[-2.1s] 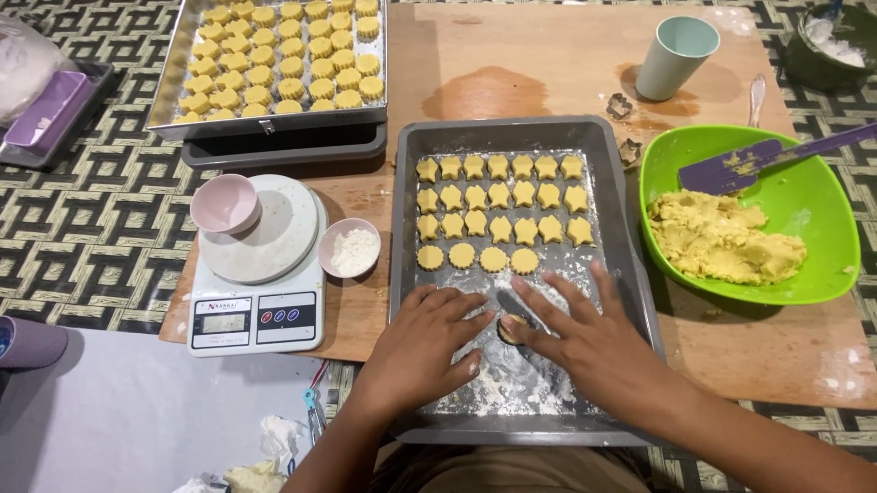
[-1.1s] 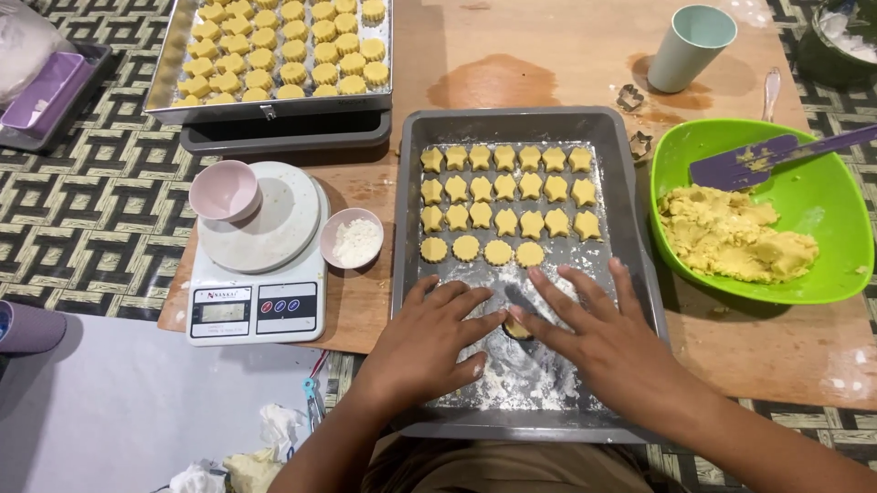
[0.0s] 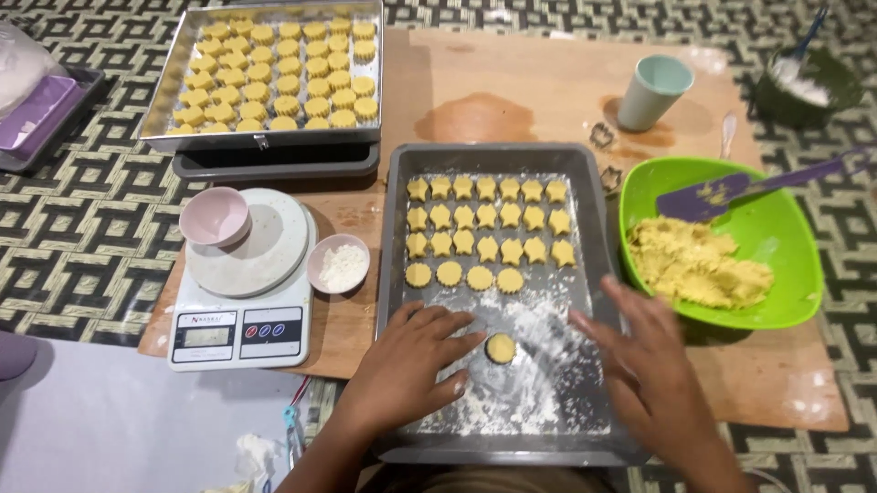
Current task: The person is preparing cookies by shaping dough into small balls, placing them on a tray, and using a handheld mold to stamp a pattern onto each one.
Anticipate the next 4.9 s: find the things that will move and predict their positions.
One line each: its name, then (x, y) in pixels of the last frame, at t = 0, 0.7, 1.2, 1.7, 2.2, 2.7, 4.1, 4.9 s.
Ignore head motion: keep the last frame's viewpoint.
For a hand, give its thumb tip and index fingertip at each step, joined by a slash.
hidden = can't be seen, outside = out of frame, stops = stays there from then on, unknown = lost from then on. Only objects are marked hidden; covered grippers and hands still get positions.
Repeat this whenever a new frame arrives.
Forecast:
left hand: (467, 374)/(484, 335) (472, 377)/(483, 338) (464, 376)/(477, 333) (465, 367)/(471, 331) (467, 371)/(476, 330) (471, 371)/(481, 331) (471, 392)/(481, 335) (475, 385)/(483, 335)
right hand: (615, 366)/(581, 308) (556, 372)/(537, 329) (552, 373)/(532, 340) (558, 373)/(534, 335) (547, 375)/(524, 336) (548, 374)/(527, 335) (516, 390)/(497, 335) (533, 382)/(515, 343)

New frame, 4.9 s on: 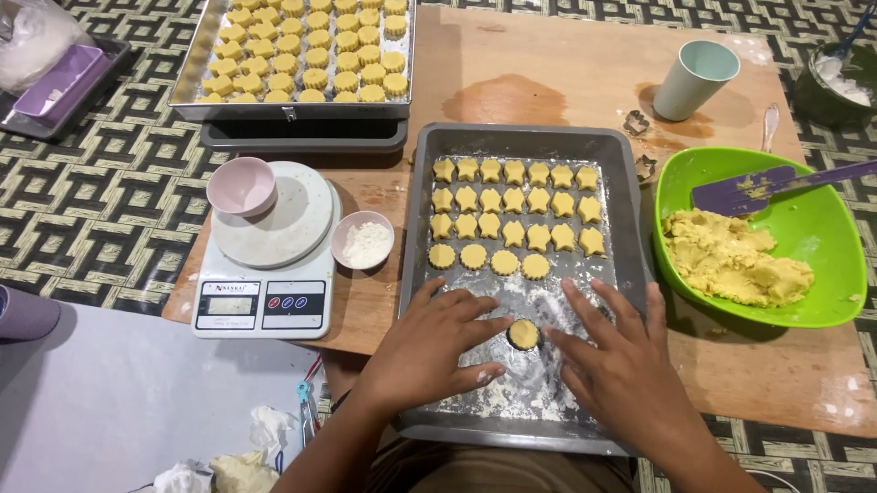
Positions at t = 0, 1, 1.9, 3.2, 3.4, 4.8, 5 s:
right hand: (562, 372)/(546, 331) (569, 362)/(555, 336) (712, 257)/(714, 245) (597, 347)/(521, 327) (592, 355)/(519, 331) (601, 362)/(527, 322) (600, 360)/(522, 324)

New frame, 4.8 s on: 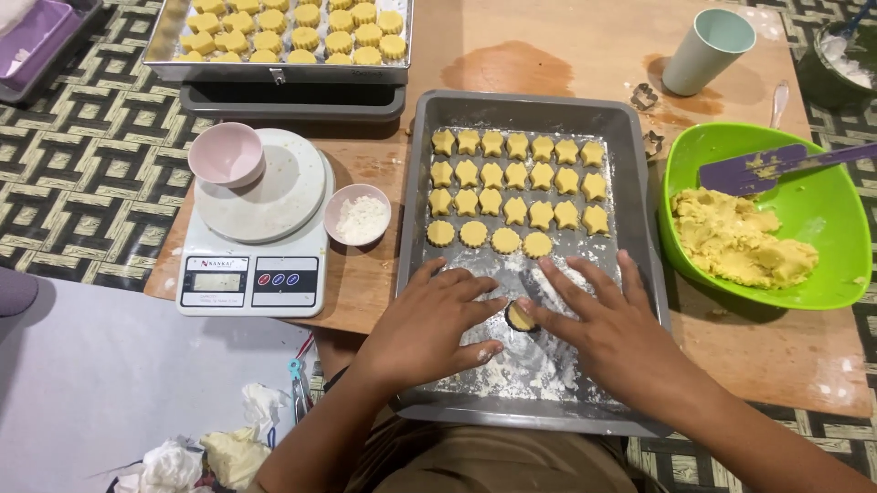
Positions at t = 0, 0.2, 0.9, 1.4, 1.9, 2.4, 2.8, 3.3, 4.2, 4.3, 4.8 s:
right hand: (597, 344)/(523, 304) (596, 342)/(519, 305) (623, 347)/(527, 293) (602, 353)/(521, 318) (599, 344)/(525, 313) (608, 341)/(531, 304) (600, 342)/(514, 302) (604, 347)/(527, 301) (599, 341)/(524, 299) (609, 349)/(522, 308) (537, 364)/(518, 298)

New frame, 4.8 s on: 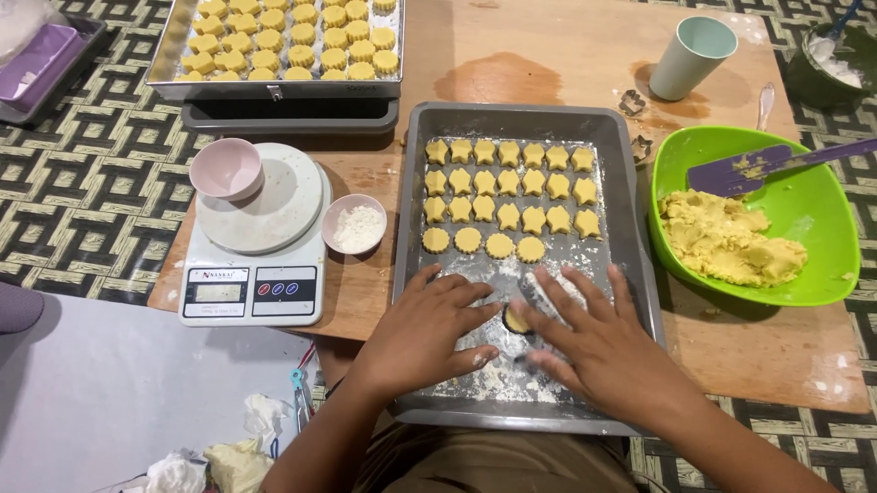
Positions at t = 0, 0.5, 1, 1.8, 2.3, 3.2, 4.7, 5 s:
left hand: (499, 353)/(501, 305) (499, 353)/(500, 307) (496, 352)/(499, 306) (497, 354)/(501, 309) (499, 356)/(503, 310) (499, 358)/(507, 310) (502, 356)/(509, 312) (502, 358)/(515, 319)
right hand: (533, 366)/(512, 301) (533, 371)/(509, 311) (710, 200)/(717, 181) (714, 194)/(716, 204) (708, 180)/(726, 185) (617, 257)/(628, 248) (549, 316)/(521, 293) (595, 323)/(527, 306)

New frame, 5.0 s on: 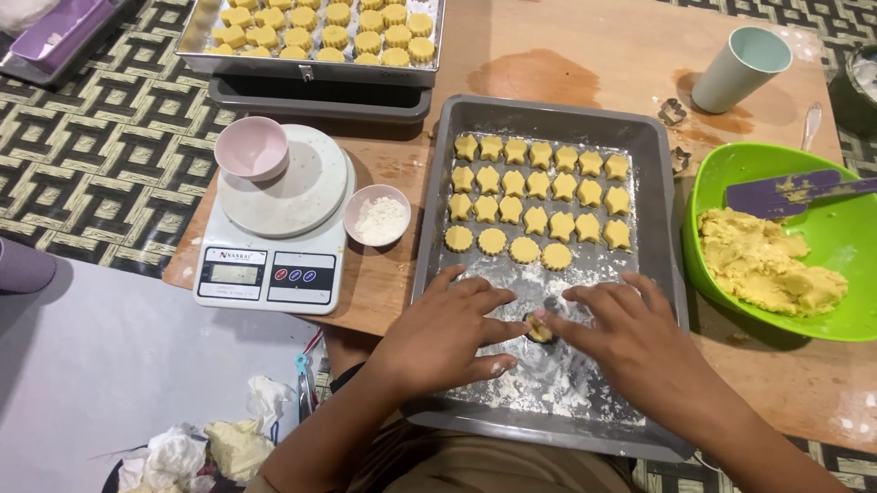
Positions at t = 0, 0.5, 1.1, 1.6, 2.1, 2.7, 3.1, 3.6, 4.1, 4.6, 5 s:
round fluted cookie cutter filled with dough: (540, 327) (540, 327) (540, 327) (540, 327) (540, 327) (540, 327) (540, 329) (546, 337) (571, 307) (560, 320) (529, 315)
left hand: (517, 365)/(531, 326) (516, 366)/(530, 328) (516, 367)/(525, 331) (515, 363)/(522, 321) (515, 367)/(524, 323) (514, 367)/(525, 325) (513, 355)/(523, 321) (487, 327)/(513, 306) (490, 330)/(521, 299) (494, 332)/(522, 301) (506, 342)/(506, 289)
right hand: (613, 337)/(544, 313) (619, 339)/(554, 316) (620, 353)/(539, 318) (619, 359)/(552, 300) (550, 391)/(530, 324) (554, 384)/(535, 319) (547, 371)/(534, 312) (544, 356)/(531, 323) (582, 311)/(550, 290) (562, 349)/(564, 293) (560, 332)/(529, 292)

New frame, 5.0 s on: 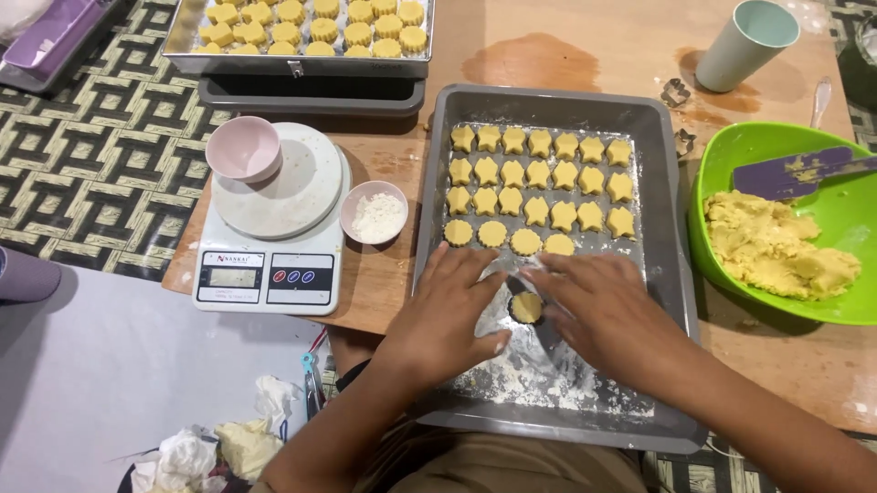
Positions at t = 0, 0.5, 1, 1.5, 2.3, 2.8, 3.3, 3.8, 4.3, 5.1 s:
left hand: (504, 336)/(503, 281) (519, 327)/(516, 297) (517, 330)/(521, 292) (520, 324)/(520, 293) (513, 323)/(519, 293) (512, 323)/(519, 293) (516, 328)/(520, 294) (515, 335)/(526, 297) (509, 331)/(518, 296) (516, 329)/(526, 297)
right hand: (559, 324)/(526, 284) (603, 340)/(536, 283) (609, 337)/(539, 276) (587, 338)/(538, 294) (607, 338)/(538, 289) (610, 340)/(531, 296) (605, 338)/(544, 290) (581, 345)/(536, 298) (540, 410)/(533, 294) (546, 404)/(536, 302)

